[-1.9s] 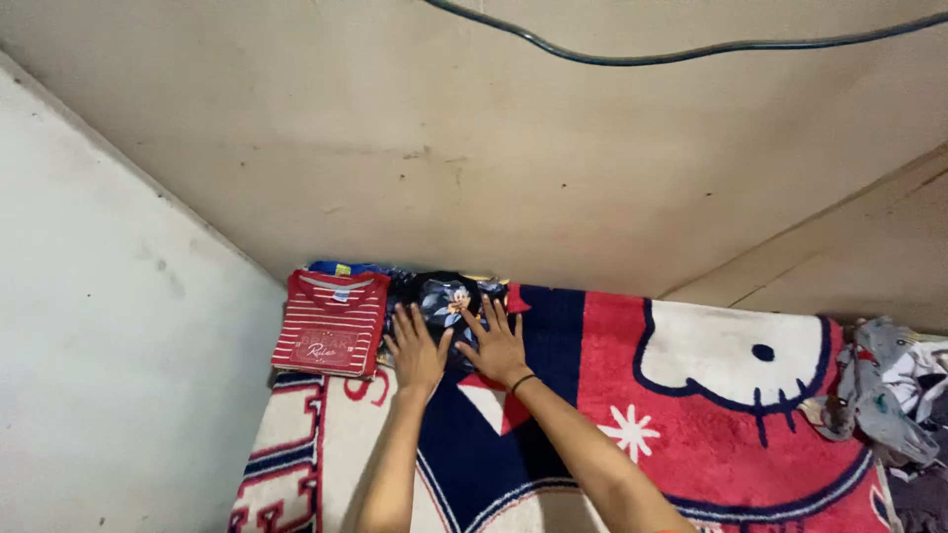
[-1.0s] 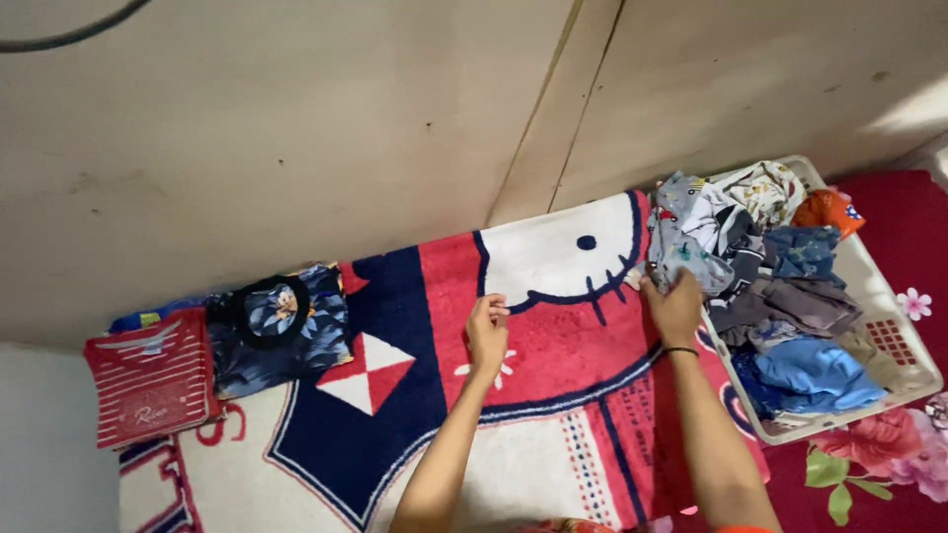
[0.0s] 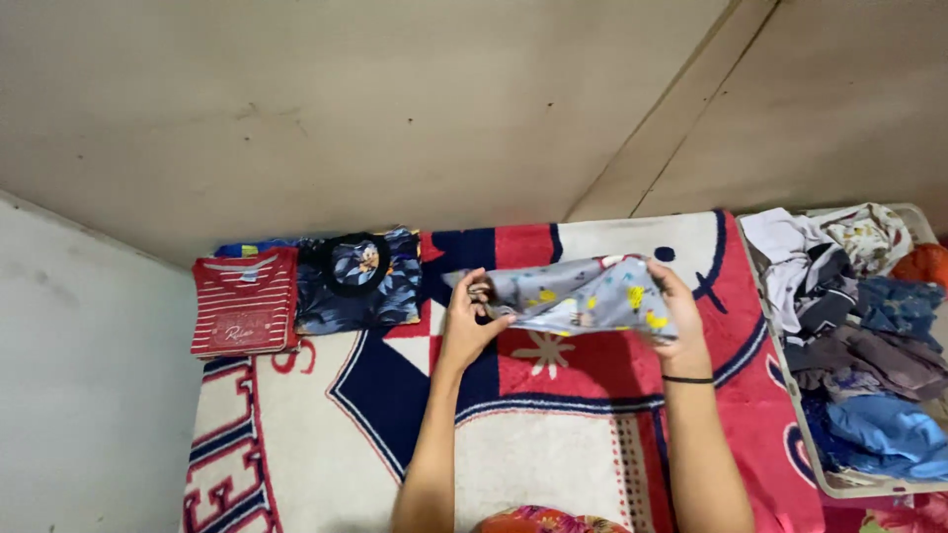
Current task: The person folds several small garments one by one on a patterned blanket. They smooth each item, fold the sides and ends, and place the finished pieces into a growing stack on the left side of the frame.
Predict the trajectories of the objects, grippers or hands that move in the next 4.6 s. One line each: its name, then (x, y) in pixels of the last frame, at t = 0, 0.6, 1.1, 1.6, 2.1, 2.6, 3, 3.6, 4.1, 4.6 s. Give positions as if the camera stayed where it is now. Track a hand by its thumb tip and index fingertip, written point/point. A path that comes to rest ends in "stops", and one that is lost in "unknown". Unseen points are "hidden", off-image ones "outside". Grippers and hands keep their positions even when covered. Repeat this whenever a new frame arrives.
grey tractor-print T-shirt: (575, 296) (586, 298) (562, 316) (526, 312) (523, 310) (526, 308) (524, 302) (525, 296) stops
left hand: (516, 320)/(482, 269) (516, 301)/(535, 277) (483, 284)/(490, 277) (453, 401)/(475, 385) (451, 387)/(473, 377) (453, 345)/(457, 351) (455, 345)/(453, 338) (457, 338)/(456, 336) (459, 336)/(450, 333) (453, 330)/(442, 323)
right hand: (648, 264)/(636, 261) (655, 285)/(651, 290) (581, 198)/(583, 178) (597, 398)/(594, 374) (618, 381)/(611, 373) (611, 351)/(617, 324) (619, 340)/(621, 332) (487, 328)/(494, 326) (543, 337)/(553, 335) (599, 326)/(617, 313)

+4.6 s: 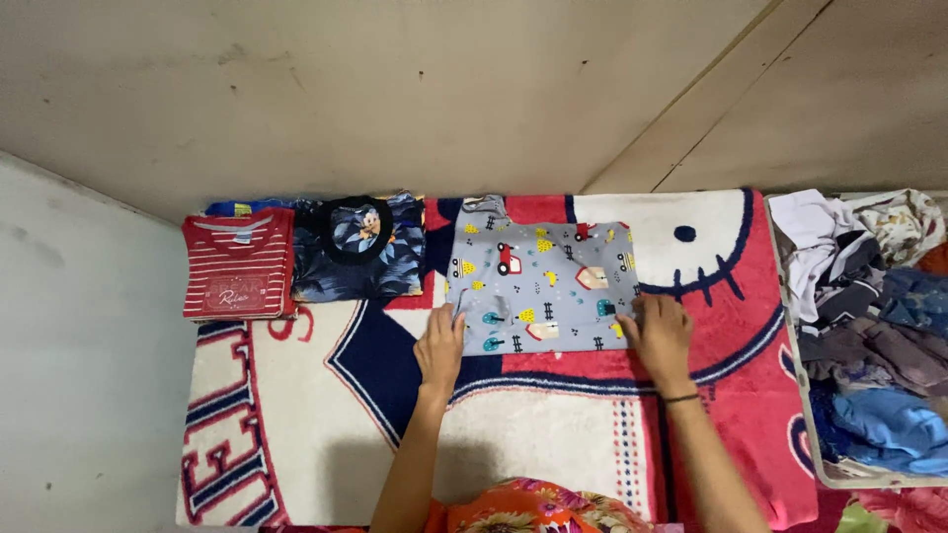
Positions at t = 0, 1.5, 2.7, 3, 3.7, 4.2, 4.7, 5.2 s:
grey tractor-print T-shirt: (541, 286) (541, 287) (544, 301) (542, 303) (555, 303) (539, 301) stops
left hand: (463, 313)/(451, 305) (472, 216)/(470, 205) (473, 295)/(486, 288) (479, 323)/(477, 301) (461, 316)/(469, 310) (469, 287)/(474, 274) (495, 299)/(468, 264) (522, 297)/(488, 259)
right hand: (617, 316)/(637, 303) (598, 232)/(602, 225) (599, 273)/(600, 265) (577, 292)/(576, 279) (496, 305)/(499, 294) (606, 285)/(602, 269) (617, 281)/(616, 271) (573, 274)/(596, 247)

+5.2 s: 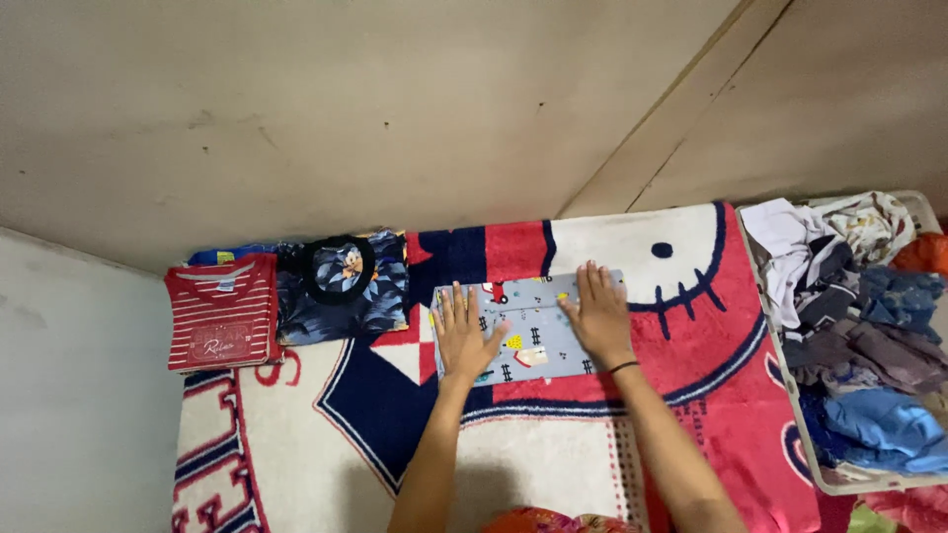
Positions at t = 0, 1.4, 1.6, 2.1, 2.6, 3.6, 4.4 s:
grey tractor-print T-shirt: (529, 326) (522, 321) (519, 322) (488, 327) (477, 328) (483, 328) (493, 344)
left hand: (509, 324)/(473, 288) (635, 295)/(637, 296) (638, 290)/(635, 293) (458, 301)/(455, 304) (440, 301)/(446, 300) (483, 330)/(461, 304) (428, 330)/(460, 322)
right hand: (558, 297)/(579, 268) (604, 353)/(630, 350) (598, 348)/(611, 347) (467, 378)/(466, 367) (447, 378)/(446, 366) (509, 327)/(535, 300) (487, 385)/(459, 378)

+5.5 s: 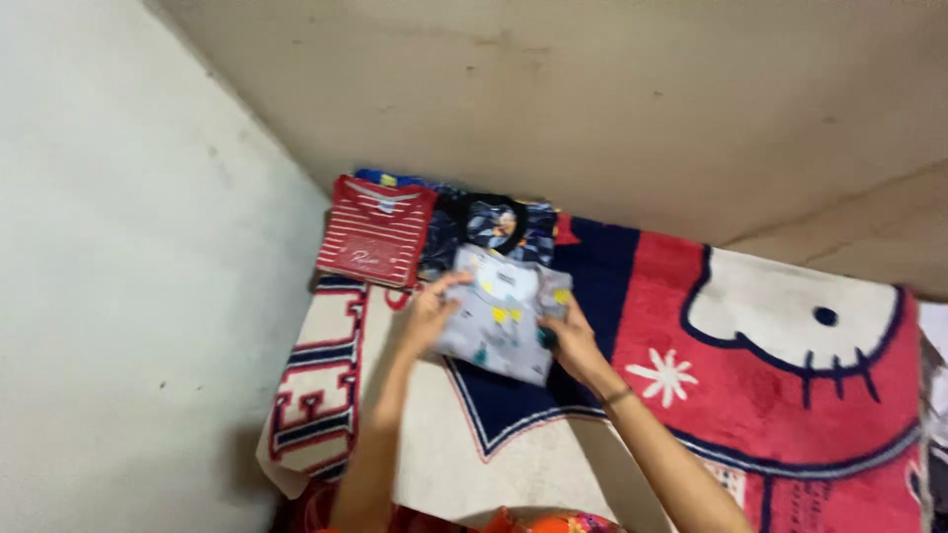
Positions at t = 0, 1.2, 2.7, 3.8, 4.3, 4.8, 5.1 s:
grey tractor-print T-shirt: (504, 315) (383, 236) (374, 233) stops
white lion-print T-shirt: outside outside outside outside outside (874, 335) (735, 312)
teal-blue printed garment: outside outside outside hidden outside (822, 398) (801, 368)
left hand: (465, 301)/(471, 281) (350, 217)/(344, 192) (811, 329)/(813, 327) (918, 337)/(922, 342) (912, 302)/(920, 314) (748, 294)/(743, 277) (670, 311)/(666, 277)
right hand: (532, 315)/(546, 285) (400, 235)/(411, 192) outside outside outside outside/(919, 293) (771, 359)/(800, 335)

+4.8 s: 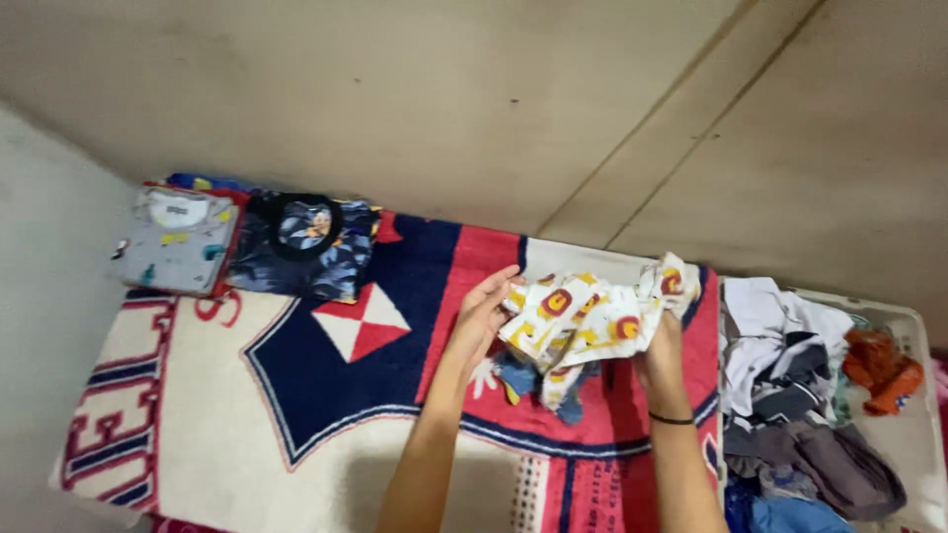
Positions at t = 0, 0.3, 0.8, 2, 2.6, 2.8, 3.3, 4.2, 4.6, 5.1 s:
white lion-print T-shirt: (592, 318) (514, 303) (508, 302) (520, 309) (512, 382) (539, 365) (486, 296) (492, 344) (472, 393) (480, 346)
teal-blue printed garment: (541, 385) (557, 356) (604, 312) (633, 336) stops
left hand: (510, 285)/(516, 268) (467, 307)/(461, 273) (481, 322)/(477, 332) (471, 342)/(477, 320) (473, 336)/(482, 324) (430, 304)/(429, 287) (308, 255)/(289, 272) (402, 410)/(399, 372) (349, 445)/(365, 426) (383, 341)/(388, 341)
right hand: (674, 287)/(658, 274) (556, 348)/(588, 322) (659, 325)/(655, 325) (502, 337)/(509, 332) (532, 406)/(549, 397) (646, 367)/(647, 356) (705, 305)/(719, 297) (551, 441)/(553, 416) (616, 491)/(612, 478) (584, 383)/(582, 379)

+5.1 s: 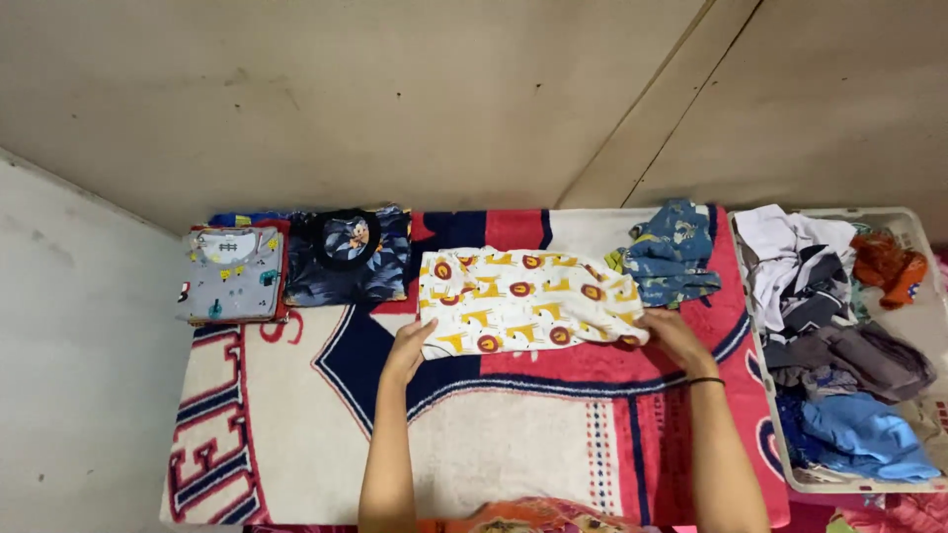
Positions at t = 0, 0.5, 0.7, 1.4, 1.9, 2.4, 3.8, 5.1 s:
white lion-print T-shirt: (530, 302) (529, 302) (547, 280) (568, 229) (551, 250) (550, 304) (560, 302) (556, 295)
teal-blue printed garment: (671, 255) (671, 255) (699, 219) (706, 239) stops
left hand: (442, 314)/(444, 316) (443, 316)/(449, 322) (454, 305)/(459, 306) (417, 181)/(414, 196) (427, 288)/(427, 292) (440, 370)/(436, 370) (452, 325)/(455, 307) (449, 306)/(444, 291)
right hand: (629, 318)/(626, 316) (628, 286)/(631, 293) (658, 249)/(662, 258) (731, 190)/(724, 199) (690, 292)/(689, 291) (660, 366)/(663, 362) (478, 328)/(470, 320) (489, 307)/(497, 300)

